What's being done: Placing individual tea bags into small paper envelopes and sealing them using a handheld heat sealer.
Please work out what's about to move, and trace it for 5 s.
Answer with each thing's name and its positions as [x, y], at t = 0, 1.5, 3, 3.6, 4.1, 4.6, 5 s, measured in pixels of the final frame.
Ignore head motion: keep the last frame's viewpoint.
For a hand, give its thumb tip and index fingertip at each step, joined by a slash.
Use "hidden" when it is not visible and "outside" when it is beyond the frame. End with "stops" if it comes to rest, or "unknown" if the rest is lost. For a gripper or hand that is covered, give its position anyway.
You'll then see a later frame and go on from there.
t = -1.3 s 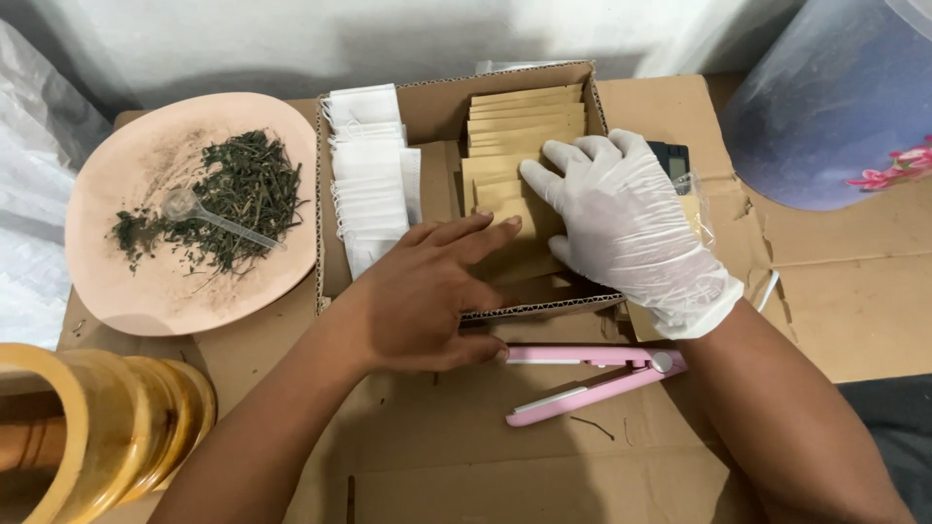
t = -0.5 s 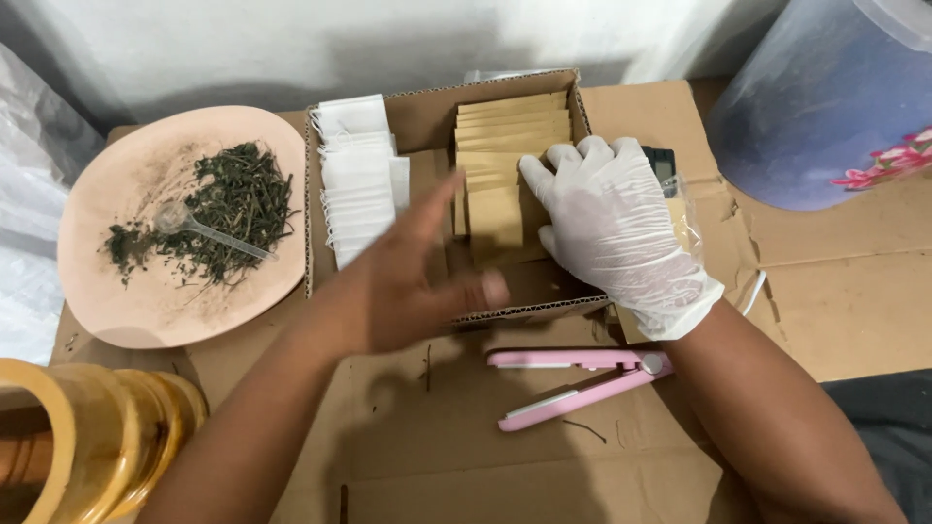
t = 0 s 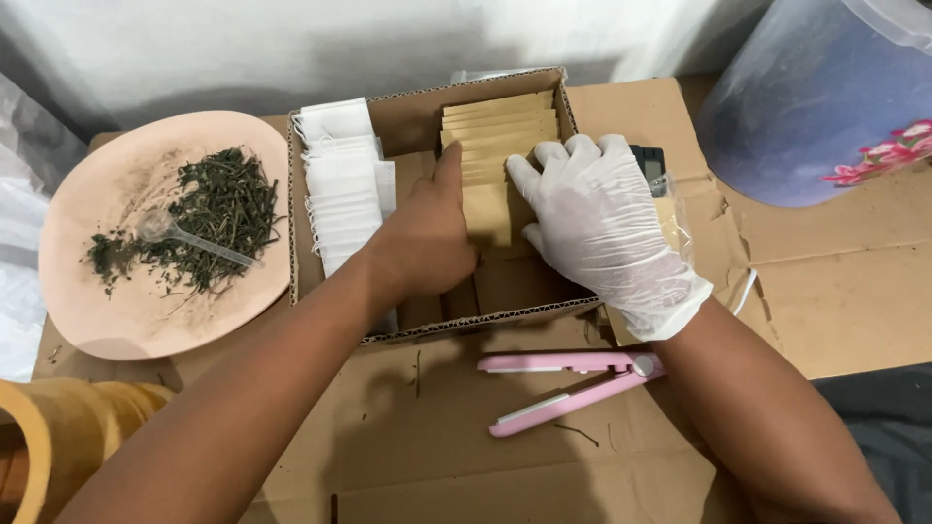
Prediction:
brown paper envelope: [511, 221] [509, 222] [485, 228] stops
left hand: [462, 244]/[450, 146] [464, 204]/[457, 134] [417, 261]/[408, 201] [416, 269]/[405, 194] [421, 278]/[403, 200] [404, 264]/[398, 210] [441, 261]/[437, 249]
right hand: [535, 218]/[527, 161] [538, 210]/[529, 156] [507, 250]/[474, 199] [493, 254]/[460, 190] [491, 255]/[466, 201] [495, 257]/[475, 208] [505, 254]/[502, 239]

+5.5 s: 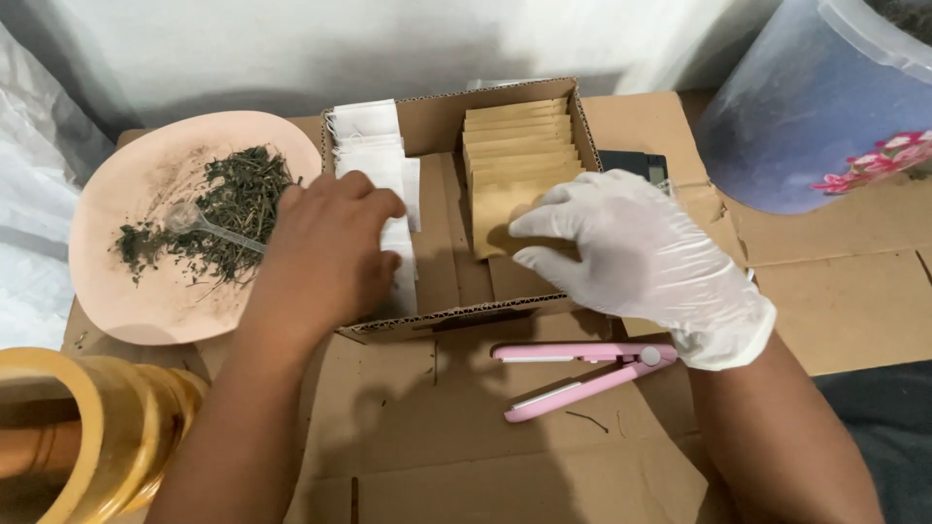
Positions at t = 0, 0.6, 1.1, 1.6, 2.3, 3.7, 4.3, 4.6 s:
pink handheld heat sealer: [588, 368] [588, 368] [588, 368] [588, 368] [588, 368] [539, 231] [539, 216] [534, 224]
white tea bag: [400, 285] [400, 285] [403, 281] [402, 276] [467, 244] [481, 248] [472, 256] [473, 248]
left hand: [388, 262]/[396, 212] [366, 258]/[385, 242] [367, 240]/[364, 253] [373, 251]/[374, 262] [471, 274]/[462, 212] [467, 270]/[468, 262] [462, 268]/[455, 244] [454, 262]/[459, 250]
right hand: [532, 261]/[522, 239] [460, 278]/[437, 239] [457, 284]/[436, 252] [458, 289]/[439, 243] [496, 248]/[489, 237] [488, 266]/[492, 175] [501, 241]/[497, 166] [490, 255]/[478, 179]

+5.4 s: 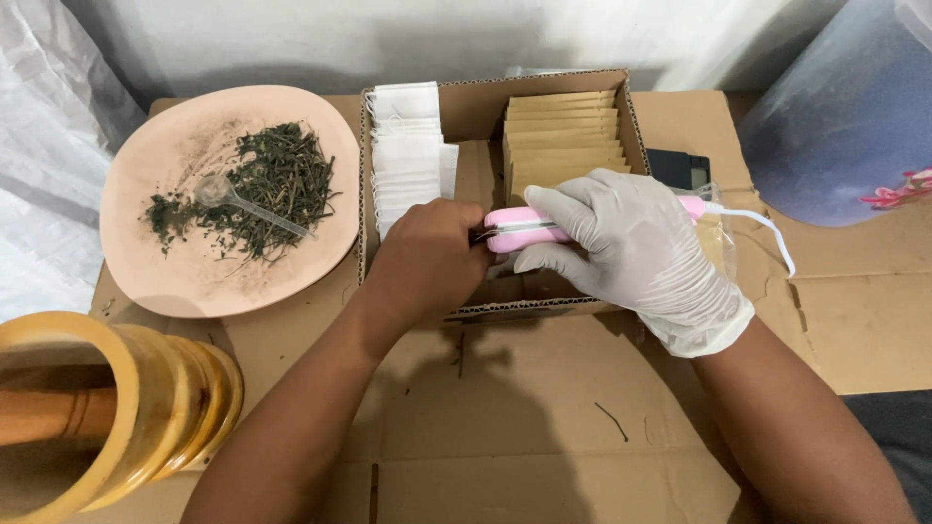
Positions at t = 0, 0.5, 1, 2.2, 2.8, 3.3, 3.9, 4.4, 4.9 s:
white tea bag: [504, 262] [509, 266] [502, 262] [481, 240] [494, 250] [489, 254] hidden hidden hidden
left hand: [492, 249]/[481, 249] [498, 257]/[495, 246] [486, 244]/[479, 243] [498, 251]/[504, 230] [529, 264]/[515, 184] [520, 273]/[487, 271] [524, 267]/[509, 258] stops
right hand: [530, 246]/[529, 187] [527, 247]/[537, 195] [525, 253]/[532, 180] [525, 234]/[522, 170] [528, 225]/[564, 206] [524, 225]/[566, 206] [523, 225]/[557, 198] stops

